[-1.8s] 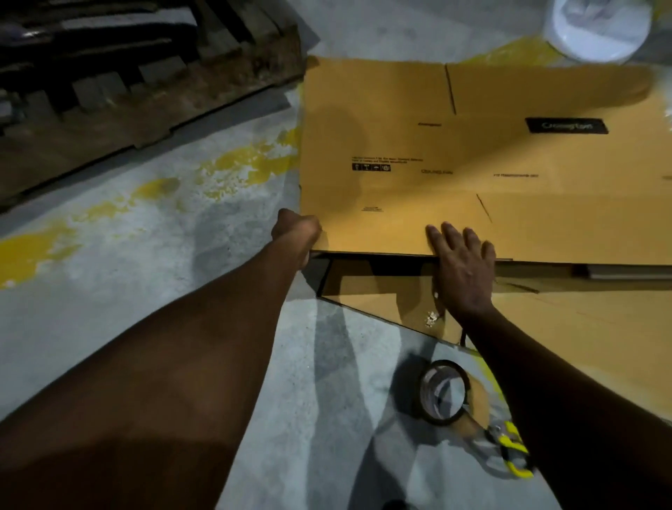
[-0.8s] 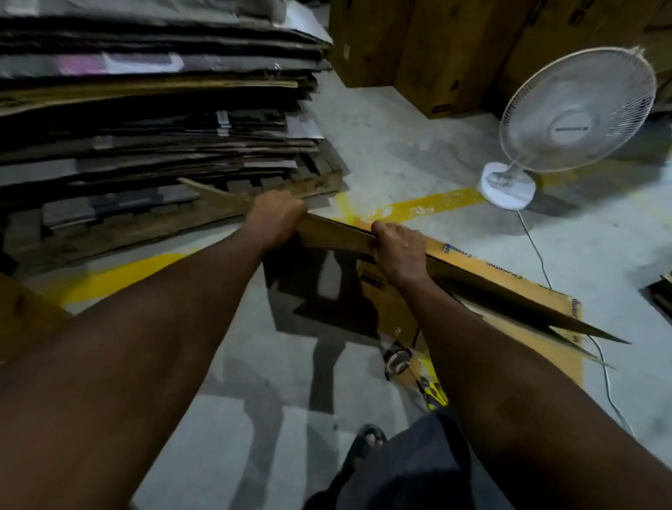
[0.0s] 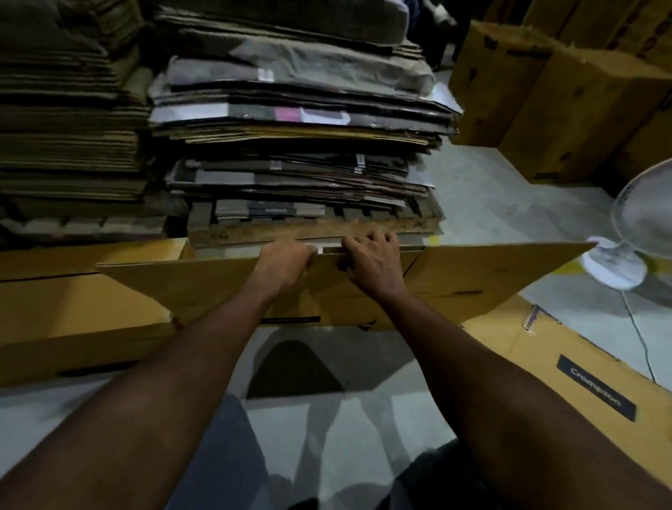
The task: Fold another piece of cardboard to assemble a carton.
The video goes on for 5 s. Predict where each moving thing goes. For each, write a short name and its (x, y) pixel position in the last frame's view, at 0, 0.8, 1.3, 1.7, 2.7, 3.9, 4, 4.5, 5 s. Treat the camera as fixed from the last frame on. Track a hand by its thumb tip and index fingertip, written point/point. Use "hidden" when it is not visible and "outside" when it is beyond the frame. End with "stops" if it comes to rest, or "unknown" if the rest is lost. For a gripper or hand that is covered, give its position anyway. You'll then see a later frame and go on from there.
large plain brown cardboard carton: (341, 282) (376, 278) (378, 304) (369, 313) (362, 305) (366, 317) (368, 315) (370, 313) (372, 293)
left hand: (309, 262)/(312, 263) (329, 242)/(332, 243) (324, 274)/(330, 273) (318, 295)/(322, 290) (339, 291)/(341, 286) (339, 309)/(342, 305) (341, 305)/(343, 300) (336, 321)/(343, 317) (348, 316)/(354, 314)
right hand: (341, 266)/(345, 247) (433, 261)/(435, 253) (434, 287)/(431, 279) (419, 294)/(414, 289) (402, 295)/(404, 292) (390, 303)/(387, 296) (391, 298)/(387, 291) (393, 289)/(390, 286) (398, 260)/(395, 256)

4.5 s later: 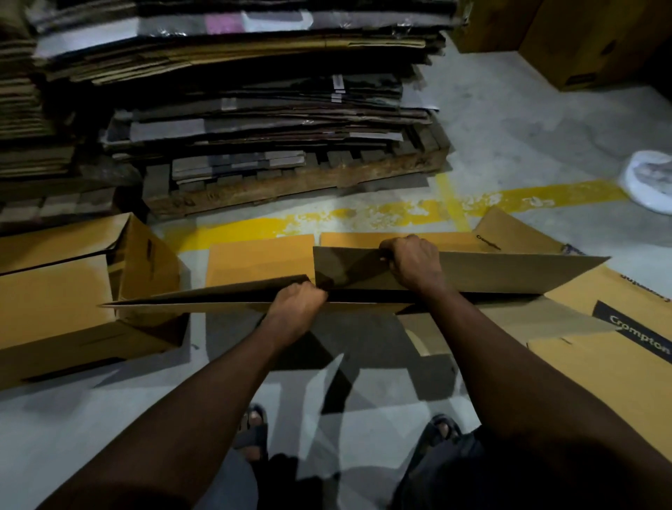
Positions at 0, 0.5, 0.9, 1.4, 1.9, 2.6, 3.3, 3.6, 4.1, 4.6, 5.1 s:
large plain brown cardboard carton: (357, 289) (356, 265) (351, 256) (353, 255) (353, 265) (364, 262) (362, 267) (361, 269) (372, 262) (362, 256) (356, 256)
left hand: (312, 305)/(322, 298) (325, 298)/(334, 295) (340, 298)/(350, 291) (342, 294)/(353, 286) (300, 292)/(309, 289) (331, 308)/(344, 299) (371, 339)/(378, 328) (364, 319)/(372, 308) (375, 323)/(385, 316) (337, 294)/(351, 283) (339, 320)/(351, 314)
right hand: (385, 254)/(381, 250) (389, 216)/(384, 211) (384, 199)/(379, 191) (393, 200)/(389, 192) (412, 228)/(413, 219) (405, 206)/(398, 199) (367, 194)/(366, 179) (388, 209)/(386, 189) (405, 196)/(406, 187) (403, 194)/(401, 182) (371, 186)/(368, 180)

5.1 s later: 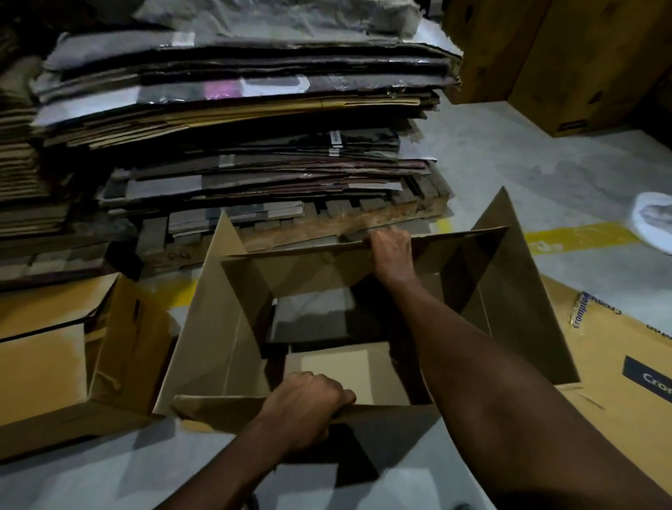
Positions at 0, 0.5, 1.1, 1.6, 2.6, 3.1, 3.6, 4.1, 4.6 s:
large plain brown cardboard carton: (357, 326) (347, 336) (341, 336) (337, 325) (334, 331) (359, 348) (354, 351) (344, 348) (344, 339)
left hand: (338, 408)/(352, 399) (290, 418)/(315, 397) (309, 413)/(315, 411) (333, 434)/(330, 408) (288, 353)/(290, 320) (322, 387)/(318, 349) (314, 483)/(313, 377) (292, 411)/(304, 375) (297, 406)/(313, 384)
right hand: (371, 245)/(368, 238) (404, 254)/(404, 239) (391, 256)/(397, 243) (361, 257)/(366, 218) (334, 258)/(339, 222) (445, 334)/(462, 288) (418, 340)/(440, 302) (400, 403)/(394, 373) (400, 384)/(397, 367)

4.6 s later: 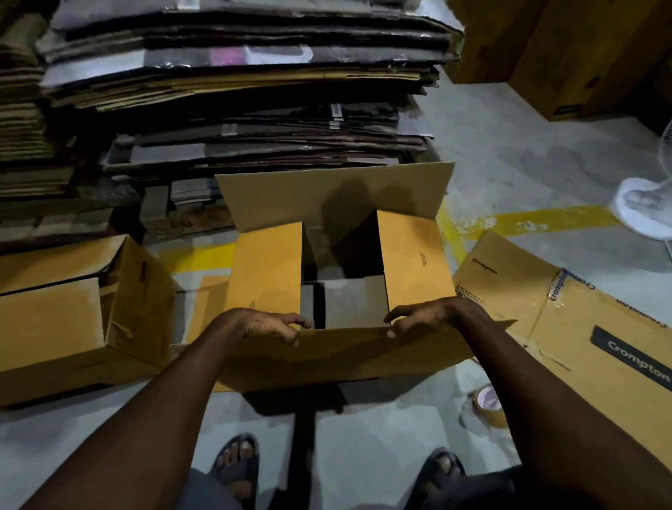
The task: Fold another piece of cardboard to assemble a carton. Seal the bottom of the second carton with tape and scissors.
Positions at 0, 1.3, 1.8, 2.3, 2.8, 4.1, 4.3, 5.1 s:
large plain brown cardboard carton: (341, 294) (340, 287) (340, 292) (343, 317) (338, 317) (333, 321) (322, 320) (347, 321)
yellow and black scissors: hidden hidden hidden hidden hidden (526, 428) (529, 433) (535, 449)
left hand: (299, 347)/(312, 333) (293, 341)/(289, 293) (265, 341)/(244, 296) (267, 377)/(240, 322) (269, 378)/(254, 318) (333, 365)/(336, 322) (403, 340)/(398, 302) (456, 336)/(442, 306)
right hand: (389, 333)/(388, 321) (386, 322)/(390, 286) (414, 309)/(428, 285) (421, 354)/(447, 311) (420, 336)/(435, 299) (366, 322)/(358, 298) (416, 311)/(415, 287) (505, 400)/(518, 389)

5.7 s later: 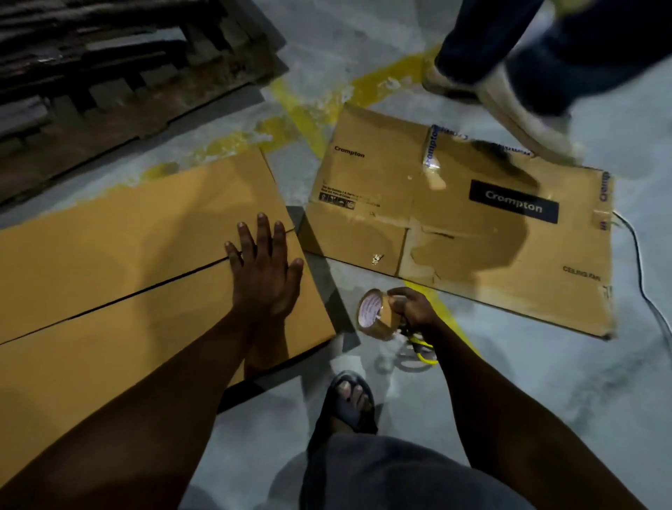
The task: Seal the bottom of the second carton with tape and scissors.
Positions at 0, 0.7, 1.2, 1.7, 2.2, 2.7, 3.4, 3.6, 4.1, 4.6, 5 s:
large plain brown cardboard carton: (142, 305) (67, 342) outside (6, 353) (6, 353) (6, 353) (6, 353) (67, 323) (140, 300) (131, 306) (131, 306)
roll of brown packing tape: (378, 314) (108, 190) outside outside outside outside outside outside outside outside outside
yellow and black scissors: (417, 343) (350, 234) (206, 282) (53, 330) (79, 332) (69, 275) (141, 224) (164, 228) (188, 235) (168, 233) (186, 227)
left hand: (297, 261)/(278, 226) (107, 329)/(77, 249) outside outside outside outside outside outside outside outside outside
right hand: (393, 308)/(389, 300) (225, 168)/(251, 140) (32, 202)/(63, 178) outside outside outside outside outside/(30, 248) (57, 279)/(60, 249) outside outside

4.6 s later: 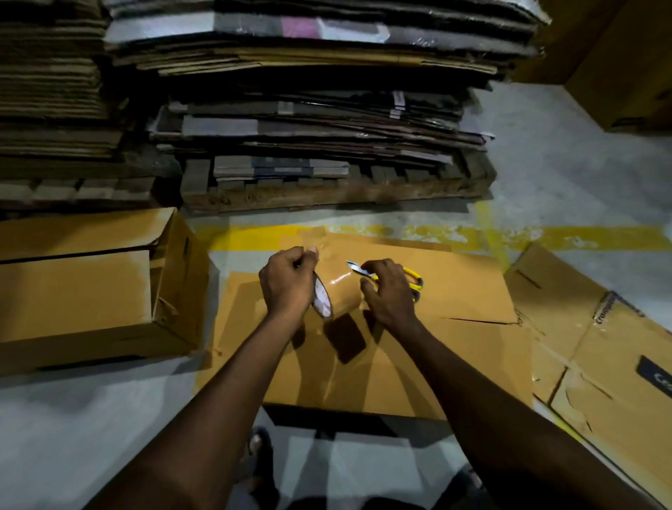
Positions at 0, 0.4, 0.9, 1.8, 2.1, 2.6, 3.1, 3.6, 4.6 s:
roll of brown packing tape: (336, 290) (346, 281) (345, 266) (327, 280) (297, 286) (297, 296) (307, 294) (303, 294) (347, 302)
left hand: (310, 245)/(311, 274) (302, 246)/(316, 264) (291, 242)/(294, 242) (281, 264)/(272, 256) (257, 281)/(254, 281) (255, 291)/(258, 294) (253, 296)/(255, 299) (251, 300)/(253, 304) (295, 328)/(276, 294)
right hand: (359, 283)/(358, 269) (339, 317)/(359, 281) (340, 288)/(365, 266) (324, 300)/(343, 266) (307, 296)/(317, 270) (303, 308)/(314, 284) (318, 296)/(312, 267) (300, 297)/(302, 265) (349, 308)/(361, 291)

